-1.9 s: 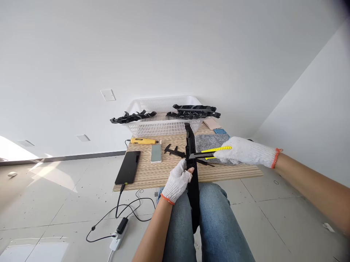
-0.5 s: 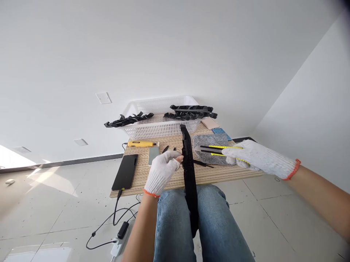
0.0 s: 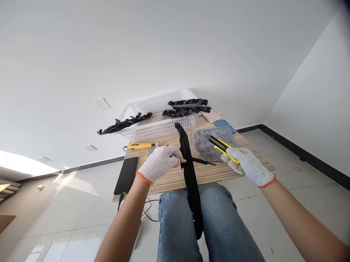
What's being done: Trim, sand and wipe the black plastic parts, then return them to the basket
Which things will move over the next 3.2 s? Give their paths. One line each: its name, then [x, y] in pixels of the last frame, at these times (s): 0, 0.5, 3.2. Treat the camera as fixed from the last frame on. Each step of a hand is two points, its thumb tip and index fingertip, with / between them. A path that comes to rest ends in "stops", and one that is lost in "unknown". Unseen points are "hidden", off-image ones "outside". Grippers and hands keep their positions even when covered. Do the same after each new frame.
long black plastic bracket: [190, 178] [194, 176] [211, 167]
yellow and black utility knife: [224, 151] [232, 151] [241, 147]
left hand: [175, 160]/[180, 164] [183, 160]/[181, 162] [207, 173]/[203, 169]
right hand: [220, 151]/[224, 159] [228, 149]/[231, 155] [238, 147]/[238, 159]

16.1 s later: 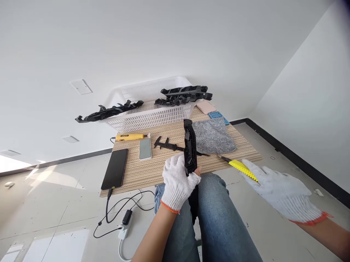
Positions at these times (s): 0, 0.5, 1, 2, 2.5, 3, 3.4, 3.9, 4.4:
long black plastic bracket: [191, 164] [193, 170] [191, 179] [190, 176] [189, 175] [185, 173] [174, 170] [181, 169] [181, 164]
yellow and black utility knife: hidden [235, 170] [251, 159] [247, 151] [244, 147] [214, 163] [195, 173] [211, 164] [215, 167]
left hand: [196, 167]/[189, 159] [190, 167]/[178, 151] [187, 149]/[185, 141] [188, 178]/[190, 176] [186, 180]/[189, 171] [182, 175]/[185, 174] [170, 168]/[170, 162] [168, 170]/[169, 177] [183, 158]/[183, 159]

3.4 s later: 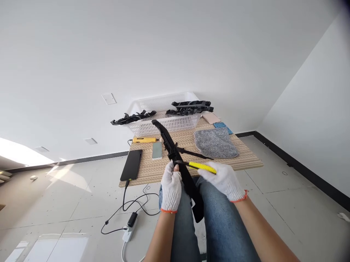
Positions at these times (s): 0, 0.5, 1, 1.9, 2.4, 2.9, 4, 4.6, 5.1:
long black plastic bracket: [181, 167] [188, 166] [187, 163] [166, 164] [153, 169] hidden hidden [183, 186] [182, 190]
yellow and black utility knife: [199, 167] [211, 159] [214, 161] [213, 149] [196, 144] stops
grey and white sanding sponge: [157, 150] [157, 150] [157, 150] [157, 150] [157, 150] hidden [175, 151] [172, 150] [168, 151]
left hand: [178, 165]/[178, 162] [177, 165]/[177, 172] [190, 158]/[189, 159] [173, 168]/[173, 164] [164, 175]/[160, 167] unknown
right hand: [198, 170]/[200, 170] [213, 164]/[211, 170] [216, 166]/[214, 174] [211, 155]/[213, 154] [167, 151]/[166, 144] [161, 145]/[158, 146] [177, 142]/[178, 140] [173, 148]/[175, 139] [170, 147]/[172, 140]

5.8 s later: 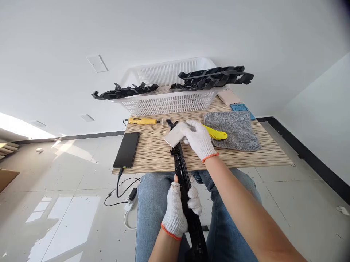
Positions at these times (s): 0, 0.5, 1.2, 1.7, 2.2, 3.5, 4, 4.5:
grey and white sanding sponge: [176, 135] [178, 132] [184, 123] [178, 134] [174, 142] [183, 135] [181, 136] [197, 116]
left hand: [176, 173]/[188, 183] [178, 173]/[187, 185] [178, 174]/[186, 183] [179, 174]/[187, 184] [176, 175]/[185, 184] [177, 181]/[192, 190] [176, 184]/[191, 192] [175, 183]/[193, 195]
right hand: [178, 131]/[180, 125] [180, 132]/[181, 125] [195, 123]/[195, 122] [178, 133]/[180, 131] [178, 134]/[180, 132] [187, 127]/[190, 127] [185, 128]/[188, 127] [199, 124]/[205, 132]

